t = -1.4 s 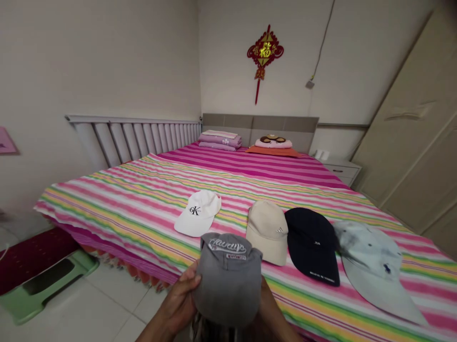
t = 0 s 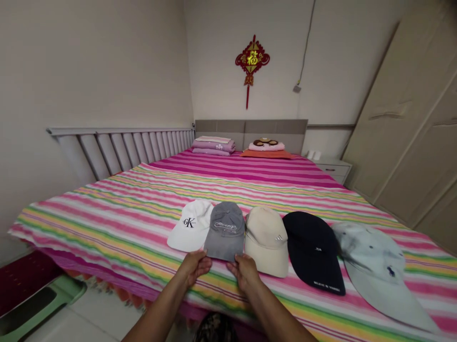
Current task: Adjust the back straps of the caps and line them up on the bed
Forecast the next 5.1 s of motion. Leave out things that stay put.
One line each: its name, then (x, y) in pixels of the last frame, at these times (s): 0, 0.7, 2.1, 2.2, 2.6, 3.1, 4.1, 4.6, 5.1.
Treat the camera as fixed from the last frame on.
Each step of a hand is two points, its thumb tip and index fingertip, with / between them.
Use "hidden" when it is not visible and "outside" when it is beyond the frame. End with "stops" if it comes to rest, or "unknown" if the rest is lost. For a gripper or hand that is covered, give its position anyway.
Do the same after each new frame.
white CK cap: (191, 224) (192, 223) outside outside outside outside outside outside outside
left hand: (207, 250)/(204, 252) (180, 241)/(177, 243) (239, 318)/(249, 296) (246, 337)/(258, 297) (239, 333)/(260, 297) (243, 328)/(258, 313) outside outside outside/(285, 328)
right hand: (232, 253)/(237, 253) (233, 280)/(236, 273) outside/(302, 307) outside/(319, 310) outside/(350, 330) outside outside outside (319, 340)/outside

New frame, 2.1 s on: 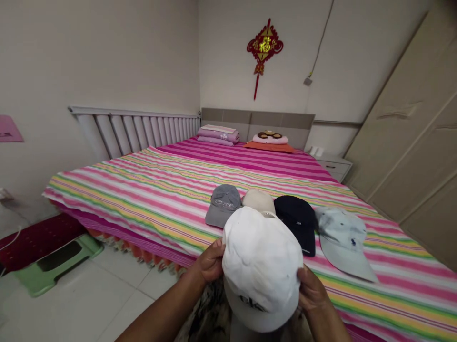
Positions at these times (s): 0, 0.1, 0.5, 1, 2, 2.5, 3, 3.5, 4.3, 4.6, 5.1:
white CK cap: (261, 266) (269, 272) (273, 282) (270, 297) (259, 322) (258, 323) (254, 325) (251, 323) (250, 325) (251, 314) (250, 319)
left hand: (228, 249)/(237, 240) (232, 254)/(243, 239) (228, 247)/(244, 236) (230, 244)/(241, 242) (258, 260)/(257, 257) (270, 268)/(263, 262) (260, 267)/(259, 253) (246, 252)/(251, 246) (251, 264)/(252, 250) (255, 273)/(258, 258) (255, 271)/(259, 258)
right hand: (296, 268)/(274, 249) (309, 273)/(285, 250) (321, 273)/(302, 259) (319, 298)/(294, 276) (303, 278)/(293, 287) (264, 270)/(266, 265) (277, 254)/(272, 266) (274, 262)/(283, 278) (267, 266)/(269, 281) (266, 267)/(269, 278) (263, 265)/(266, 278)

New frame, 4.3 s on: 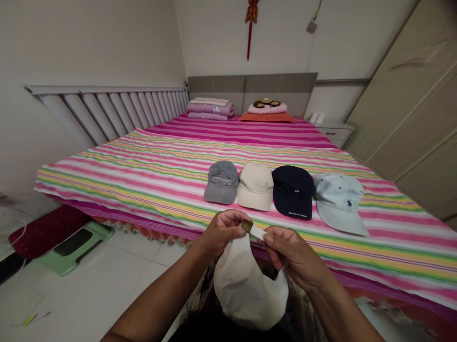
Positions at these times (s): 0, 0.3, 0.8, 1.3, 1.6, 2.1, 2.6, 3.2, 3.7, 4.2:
white CK cap: (248, 287) (248, 278) (247, 282) (247, 282) (250, 286) (252, 287) (260, 294) stops
left hand: (247, 233)/(249, 221) (252, 241)/(255, 228) (252, 239)/(256, 227) (249, 237)/(251, 225) (252, 242)/(252, 229) (256, 242)/(257, 229) (256, 233)/(249, 239) (254, 238)/(252, 239) (244, 224)/(250, 235) (252, 241)/(252, 236)
right hand: (264, 233)/(266, 247) (263, 235)/(266, 244) (260, 233)/(263, 244) (260, 236)/(261, 243) (260, 235)/(260, 245) (260, 232)/(263, 242) (263, 233)/(265, 244) (265, 237)/(267, 254) stops

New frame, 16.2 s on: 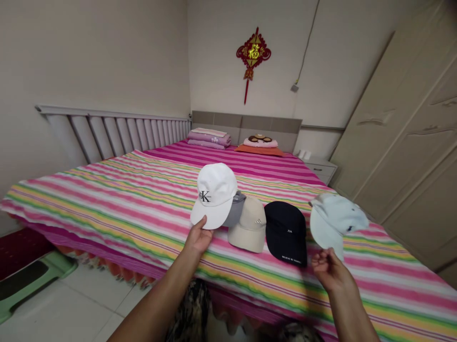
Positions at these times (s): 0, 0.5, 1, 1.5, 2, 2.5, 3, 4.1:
gray cap with embroidered lettering: (236, 207) (269, 199) (269, 224) (257, 222) stops
white CK cap: (214, 195) (244, 187) (244, 213) (244, 213) (247, 207) (267, 267) (273, 311) outside
light blue polo cap: (314, 236) (291, 224) (293, 226) stops
left hand: (207, 217)/(203, 208) (234, 209)/(233, 201) (238, 229)/(233, 224) (238, 232)/(242, 238) (248, 242)/(248, 244) (241, 308)/(247, 295) (245, 265)/(246, 259) (261, 287)/(263, 283)

